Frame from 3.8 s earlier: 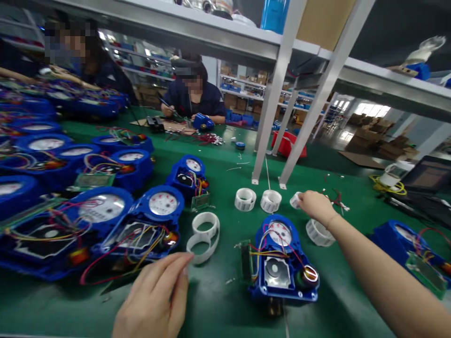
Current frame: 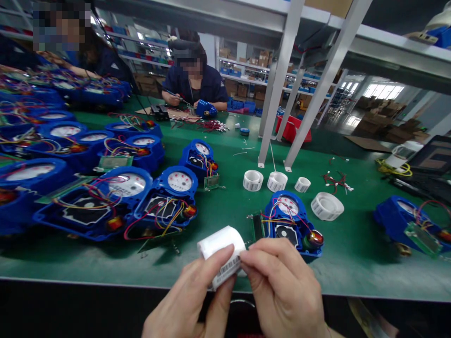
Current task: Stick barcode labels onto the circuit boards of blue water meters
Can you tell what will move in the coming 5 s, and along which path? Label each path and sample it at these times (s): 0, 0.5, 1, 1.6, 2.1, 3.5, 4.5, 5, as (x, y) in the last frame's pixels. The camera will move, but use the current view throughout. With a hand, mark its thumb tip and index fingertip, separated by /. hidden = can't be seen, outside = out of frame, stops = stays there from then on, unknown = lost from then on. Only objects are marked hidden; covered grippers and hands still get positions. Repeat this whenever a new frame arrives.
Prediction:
loosely wound white label roll: hidden (199, 230) (221, 200) (239, 192) stops
single barcode label: (230, 267) (246, 260) (340, 242) (345, 244) (350, 245) (388, 235) (345, 195) (352, 195)
green circuit board with display: (256, 228) (256, 228) (256, 228) (256, 228) (256, 228) (286, 232) (315, 207) (329, 216)
right hand: (252, 262)/(241, 259) (259, 259)/(262, 267) (340, 281)/(355, 261) (344, 279)/(353, 261) (344, 285)/(356, 262) (313, 250)/(378, 244) (345, 216)/(341, 204) (366, 227)/(352, 206)

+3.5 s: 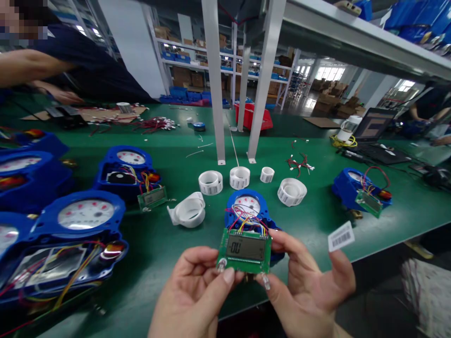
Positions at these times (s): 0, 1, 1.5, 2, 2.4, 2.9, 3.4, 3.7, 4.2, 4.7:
single barcode label: (341, 238) (298, 193) (305, 191) (303, 266) (297, 257) (297, 255) (279, 292) (261, 271) (262, 268) (261, 264)
green circuit board with display: (245, 251) (275, 207) (289, 215) (287, 205) (285, 206) (287, 207) (282, 194) (282, 185) stops
right hand: (271, 272)/(332, 258) (296, 226)/(298, 200) (319, 235)/(309, 200) (312, 263)/(327, 278) (305, 250)/(322, 259) (303, 247)/(321, 256) (287, 292)/(292, 294) (273, 273)/(274, 281) (275, 270)/(275, 276) (273, 267)/(274, 271)

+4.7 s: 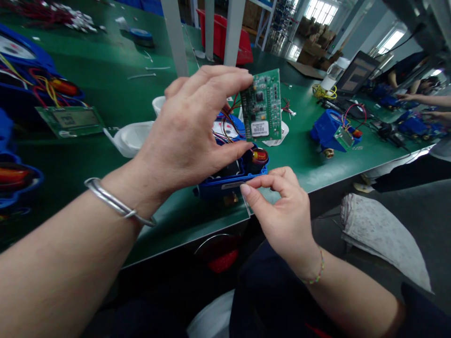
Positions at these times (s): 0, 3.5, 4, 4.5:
blue water meter: (14, 169) outside outside (199, 197)
right hand: (246, 186)/(246, 190) outside outside (210, 169)/(204, 183)

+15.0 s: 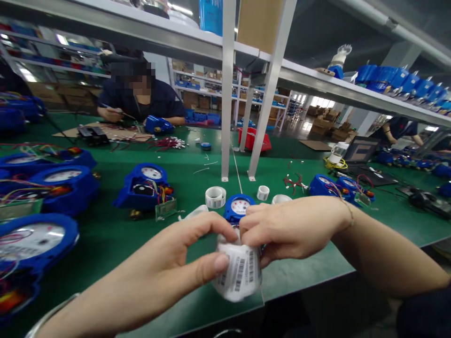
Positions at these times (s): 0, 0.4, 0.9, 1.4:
white barcode label roll: (237, 269) (217, 326) outside outside
left hand: (220, 256)/(231, 236) outside unknown
right hand: (261, 268)/(257, 268) (221, 298)/(210, 293) outside outside

